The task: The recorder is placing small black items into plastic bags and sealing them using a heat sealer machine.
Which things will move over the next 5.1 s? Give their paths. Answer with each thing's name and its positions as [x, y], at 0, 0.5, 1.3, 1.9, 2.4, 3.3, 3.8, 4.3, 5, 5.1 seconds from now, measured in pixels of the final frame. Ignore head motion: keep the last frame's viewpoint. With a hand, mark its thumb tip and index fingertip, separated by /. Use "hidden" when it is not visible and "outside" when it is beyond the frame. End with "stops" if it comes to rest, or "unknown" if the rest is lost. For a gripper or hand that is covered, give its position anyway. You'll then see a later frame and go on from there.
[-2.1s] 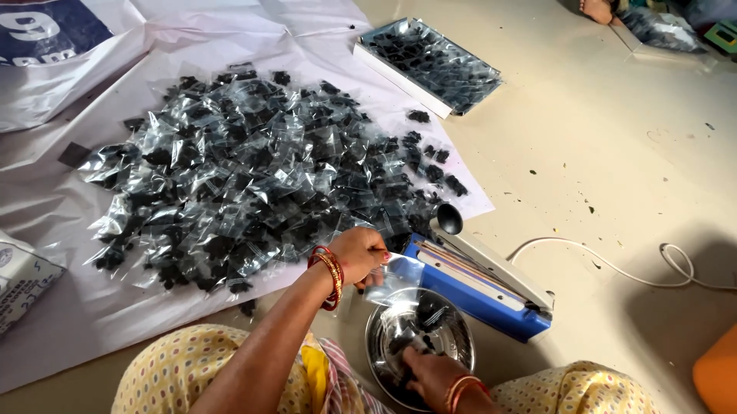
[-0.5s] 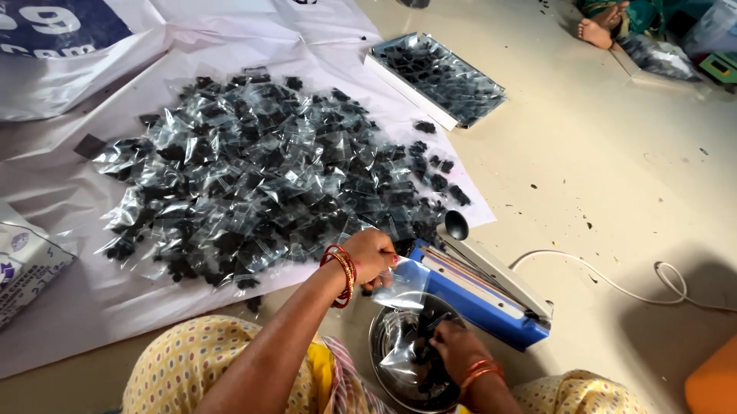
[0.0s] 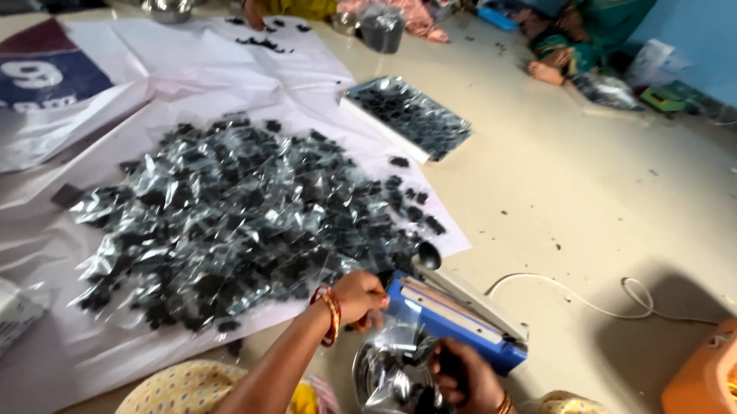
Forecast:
small clear plastic bag: [398, 324] [409, 340] [413, 382] [425, 380] [427, 371] [431, 364] [425, 360] [437, 331] stops
handful of small black pieces: [449, 363] [444, 348] [439, 353] [462, 335] [454, 338] hidden hidden [441, 338] stops
left hand: [386, 298]/[384, 305] [407, 318]/[405, 324] [434, 355]/[430, 345] [425, 349]/[422, 348] [423, 345]/[423, 343] [422, 336]/[420, 336] [423, 327]/[417, 328] [434, 329]/[436, 331] [430, 323]/[435, 319] [431, 324]/[436, 322]
right hand: [449, 345]/[442, 356] [428, 344]/[422, 338] [420, 358]/[425, 348] [483, 313]/[465, 322] [474, 323]/[459, 323] [446, 351]/[447, 306] [423, 365]/[420, 338] [449, 336]/[454, 318] [453, 334]/[446, 316] [453, 335]/[441, 318]

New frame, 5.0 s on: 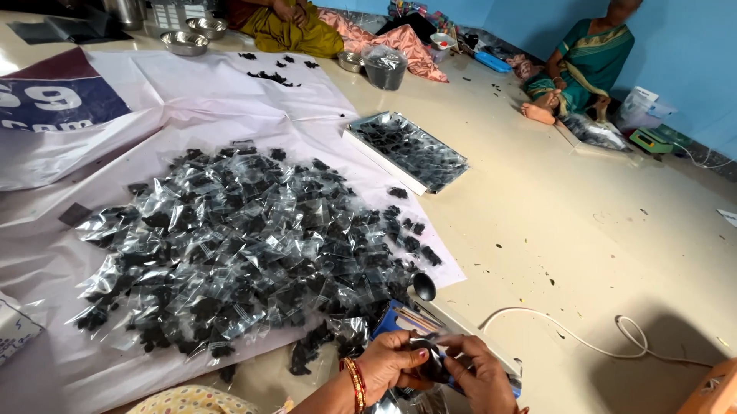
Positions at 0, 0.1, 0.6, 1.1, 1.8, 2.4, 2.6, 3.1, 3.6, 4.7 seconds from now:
small clear plastic bag: [428, 358] [431, 362] [432, 374] [427, 365] [421, 352] [414, 342] [412, 341] [420, 340] [423, 348] [421, 359]
handful of small black pieces: [431, 365] [433, 368] [433, 379] [429, 376] [420, 362] [415, 356] [414, 355] [422, 353] [423, 361] [419, 363]
left hand: [425, 350]/[430, 347] [426, 352]/[431, 350] [429, 358]/[434, 356] [427, 360]/[429, 359] [414, 343]/[415, 346] [411, 350]/[410, 351] [411, 349]/[411, 350] [417, 347]/[419, 347] stops
right hand: [447, 363]/[441, 344] [447, 363]/[436, 346] [445, 366]/[443, 366] [440, 366]/[434, 355] [437, 355]/[436, 355] [429, 340]/[423, 342] [426, 341]/[421, 347] [447, 355]/[448, 347] [442, 357]/[449, 343] [466, 334]/[464, 328]

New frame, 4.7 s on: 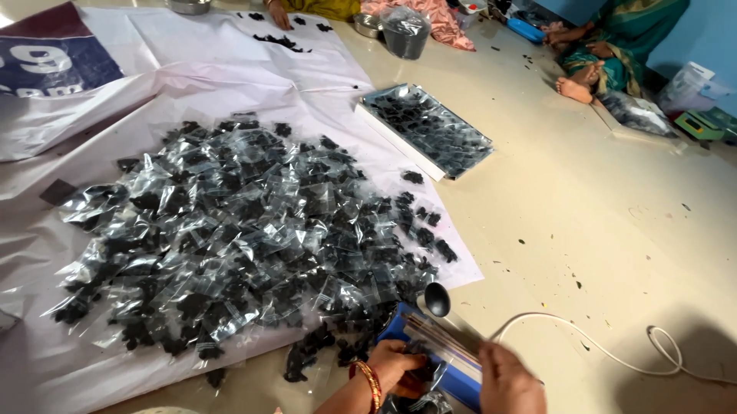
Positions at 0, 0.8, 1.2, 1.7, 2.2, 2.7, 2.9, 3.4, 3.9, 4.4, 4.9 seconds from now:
small clear plastic bag: [426, 368] [431, 355] [429, 356] [426, 355] [444, 375] [416, 385] [268, 266] hidden hidden hidden hidden
small clear plastic bag: hidden hidden hidden hidden hidden hidden hidden [419, 397] outside [426, 408] [414, 407]
blue heat sealer: [454, 352] [434, 357] [433, 358] [427, 359] [467, 362] stops
handful of small black pieces: [424, 373] [434, 359] [430, 360] [428, 359] [444, 385] [415, 394] hidden hidden hidden hidden hidden
left hand: [423, 358]/[422, 359] [429, 350]/[429, 354] [426, 347]/[424, 352] [424, 347]/[424, 352] [437, 378]/[433, 374] [412, 354]/[411, 350] [329, 295]/[307, 279] [413, 397]/[404, 394] [441, 408]/[430, 394] [399, 410]/[400, 402] [397, 397]/[396, 393]
right hand: [480, 350]/[478, 342] [397, 278]/[410, 291] [390, 280]/[407, 294] [389, 282]/[400, 294] [484, 361]/[488, 359] [439, 382]/[439, 376] outside/[410, 409] [437, 401]/[436, 400] outside/[419, 412] outside outside

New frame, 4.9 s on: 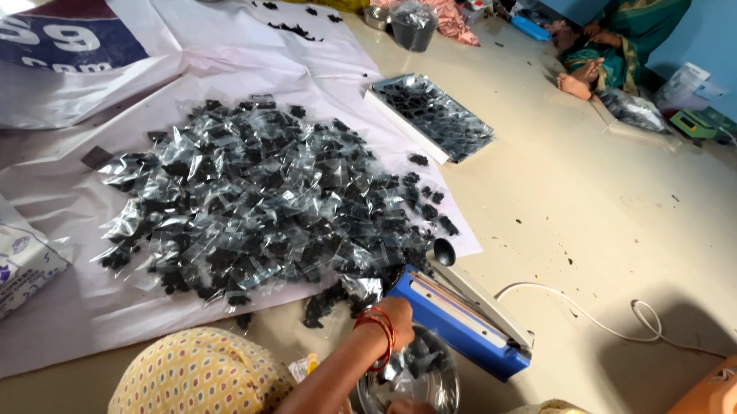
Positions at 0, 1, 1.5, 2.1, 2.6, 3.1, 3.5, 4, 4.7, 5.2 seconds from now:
small clear plastic bag: [412, 345] [418, 344] [437, 351] [456, 337] [454, 337] [452, 338] [447, 341] [444, 334] [438, 337] [440, 340]
handful of small black pieces: hidden hidden [454, 351] hidden hidden hidden [490, 355] [491, 347] [479, 347] [479, 345]
left hand: [398, 336]/[396, 334] [405, 327]/[408, 332] [435, 342]/[433, 342] [441, 328]/[446, 329] [442, 323]/[442, 329] [440, 323]/[440, 328] [434, 322]/[436, 327] [427, 313]/[429, 319] [429, 314]/[431, 321] [431, 317]/[433, 324]
right hand: outside/[392, 413] [483, 364]/[486, 369] [442, 357]/[446, 354] [482, 341]/[477, 341] [480, 340]/[476, 342] [480, 342]/[474, 343] [510, 332]/[487, 337] [502, 354]/[486, 329] [490, 345]/[473, 334] [480, 342]/[468, 332]

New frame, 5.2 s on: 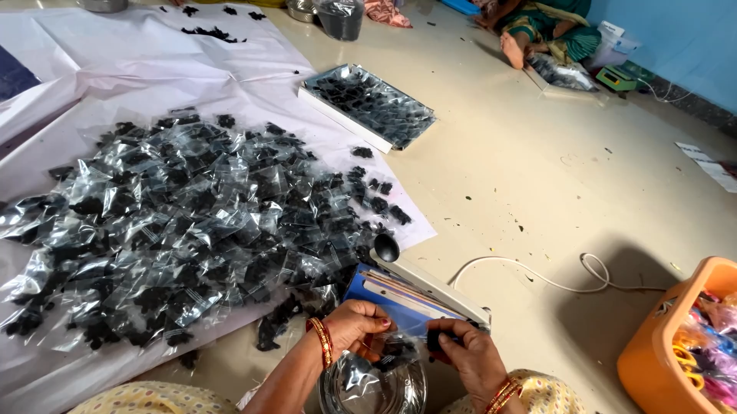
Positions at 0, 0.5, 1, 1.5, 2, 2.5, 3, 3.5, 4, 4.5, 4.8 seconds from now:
small clear plastic bag: [400, 342] [402, 343] [405, 341] [405, 340] [407, 339] [409, 332] [387, 320] [382, 310] [383, 309] [391, 319] [385, 298]
handful of small black pieces: [439, 339] [439, 337] [442, 336] [441, 335] [440, 335] [414, 332] [391, 324] [382, 315] [385, 312] [390, 326] [384, 302]
left hand: [388, 320]/[392, 326] [386, 322]/[391, 327] [386, 321]/[391, 327] [387, 320]/[392, 327] [387, 319]/[391, 325] [388, 318]/[391, 323] [381, 306]/[389, 312] [370, 300]/[380, 300] [372, 298]/[384, 303] [383, 301]/[392, 308] [369, 283]/[387, 295]
right hand: [440, 336]/[428, 328] [448, 345]/[437, 320] [451, 332]/[445, 317] [456, 329]/[446, 317] [447, 336]/[436, 323] [440, 328]/[435, 317] [437, 327]/[440, 317] [395, 405]/[397, 389] [391, 375]/[392, 358] [410, 314]/[411, 302] [424, 332]/[421, 323]

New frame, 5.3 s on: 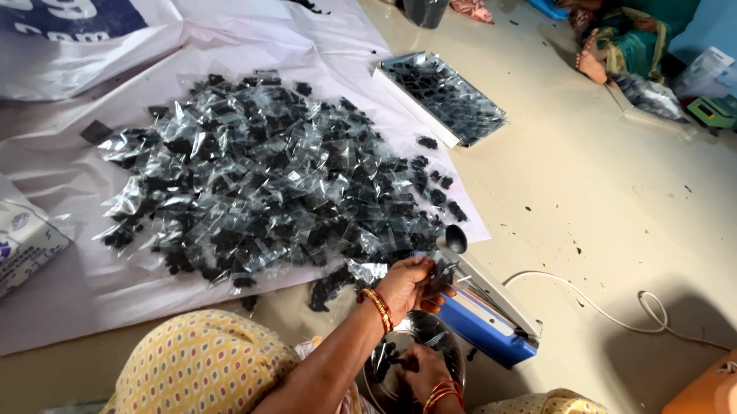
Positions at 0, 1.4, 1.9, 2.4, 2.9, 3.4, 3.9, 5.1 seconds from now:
small clear plastic bag: [442, 273] [441, 270] [435, 274] [451, 297] [455, 316] [446, 318] [411, 256] [408, 252]
handful of small black pieces: [440, 279] [438, 278] [434, 281] [447, 304] [455, 320] [456, 334] [445, 322] [459, 305]
left hand: [429, 261]/[440, 268] [429, 260]/[440, 268] [426, 259]/[435, 271] [442, 282]/[447, 291] [456, 301]/[445, 310] [458, 300]/[447, 313] [412, 248]/[407, 263] [408, 242]/[400, 257]
right hand: [400, 369]/[410, 359] [444, 338]/[454, 334] [458, 358]/[465, 349] [493, 303]/[472, 297] [488, 301]/[453, 302] [475, 303]/[444, 306] [455, 304]/[435, 294] [491, 294]/[447, 278]

